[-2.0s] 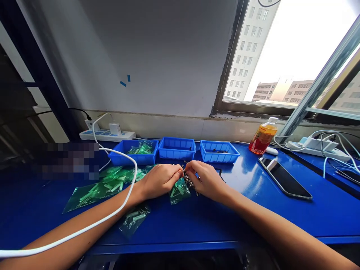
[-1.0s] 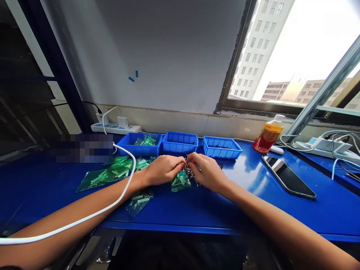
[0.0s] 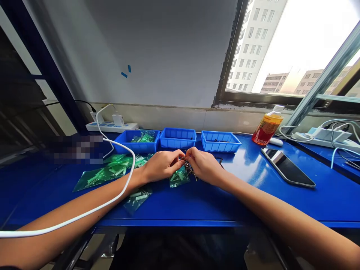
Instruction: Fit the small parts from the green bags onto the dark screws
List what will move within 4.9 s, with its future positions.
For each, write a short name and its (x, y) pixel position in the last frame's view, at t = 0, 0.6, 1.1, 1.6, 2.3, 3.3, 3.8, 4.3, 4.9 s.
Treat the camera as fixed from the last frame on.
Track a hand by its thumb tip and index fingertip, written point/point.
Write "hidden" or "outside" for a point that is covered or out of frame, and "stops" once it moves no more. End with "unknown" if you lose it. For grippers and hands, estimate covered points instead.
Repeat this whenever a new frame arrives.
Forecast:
dark screw with small white part: (185, 158) (216, 127) hidden hidden hidden hidden hidden hidden hidden
right hand: (188, 158)/(186, 158) (215, 132)/(215, 131) (188, 160)/(186, 159) (186, 164)/(186, 162) (188, 158)/(184, 159) (189, 158)/(186, 159) (189, 158)/(187, 162) (189, 159)/(186, 159) (188, 161)/(185, 159)

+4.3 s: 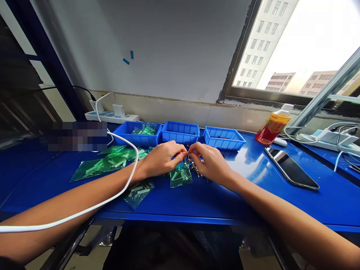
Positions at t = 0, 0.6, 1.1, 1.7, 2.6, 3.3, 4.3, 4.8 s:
dark screw with small white part: (187, 154) (187, 153) (188, 154) (187, 153) (187, 153) (224, 123) hidden hidden
left hand: (185, 154)/(185, 159) (186, 155)/(184, 157) (187, 156)/(185, 158) (186, 155)/(184, 159) (184, 153)/(183, 157) (176, 147)/(175, 150) (170, 169)/(174, 157) (167, 159)/(163, 159)
right hand: (192, 154)/(189, 154) (190, 156)/(188, 154) (191, 155)/(189, 156) (189, 158)/(186, 153) (189, 156)/(187, 153) (224, 124)/(223, 129) (186, 164)/(183, 163) (187, 163)/(185, 162)

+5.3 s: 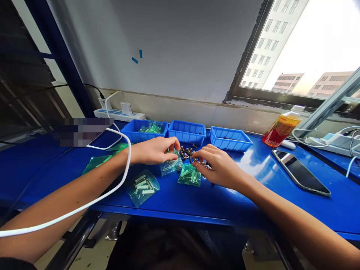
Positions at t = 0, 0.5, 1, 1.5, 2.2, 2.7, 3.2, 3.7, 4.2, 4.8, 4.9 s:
small green bag of white parts: (171, 165) (188, 160) (189, 155) (189, 155) (187, 157) (187, 158) (188, 158) (189, 159) (193, 159) (191, 156) (191, 156)
left hand: (178, 158)/(176, 155) (193, 153)/(190, 151) (188, 147)/(187, 147) (188, 148)/(187, 147) (185, 146)/(187, 148) (184, 147)/(189, 149) (184, 147)/(189, 149) (186, 150)/(191, 152) (189, 151)/(192, 153) (185, 148)/(190, 150) (185, 148)/(190, 150)
right hand: (194, 163)/(191, 161) (196, 158)/(195, 162) (199, 154)/(197, 149) (201, 152)/(200, 149) (195, 157)/(192, 157) (192, 162)/(194, 159) (192, 162)/(194, 160) (191, 168)/(195, 159) (195, 168)/(199, 168) (199, 157)/(196, 157) (199, 156)/(196, 157)

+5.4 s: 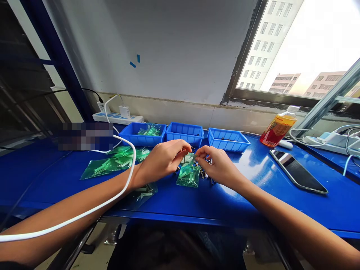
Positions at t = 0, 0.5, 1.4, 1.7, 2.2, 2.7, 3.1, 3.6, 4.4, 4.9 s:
small green bag of white parts: (189, 158) (190, 160) (190, 160) (190, 160) (191, 158) (198, 154) (203, 153) (188, 149) (187, 150) (192, 142)
left hand: (186, 152)/(190, 154) (186, 153)/(190, 155) (186, 153)/(190, 155) (186, 153)/(190, 156) (186, 154)/(191, 153) (189, 157)/(191, 153) (197, 149)/(199, 151) (185, 140)/(187, 139) (188, 142)/(186, 141) (190, 147)/(188, 148)
right hand: (197, 159)/(195, 159) (197, 162)/(197, 162) (198, 161)/(197, 162) (199, 161)/(197, 162) (200, 159)/(199, 161) (210, 148)/(211, 149) (212, 146)/(215, 146) (202, 154)/(203, 155) (195, 156)/(194, 158) (199, 150)/(200, 153)

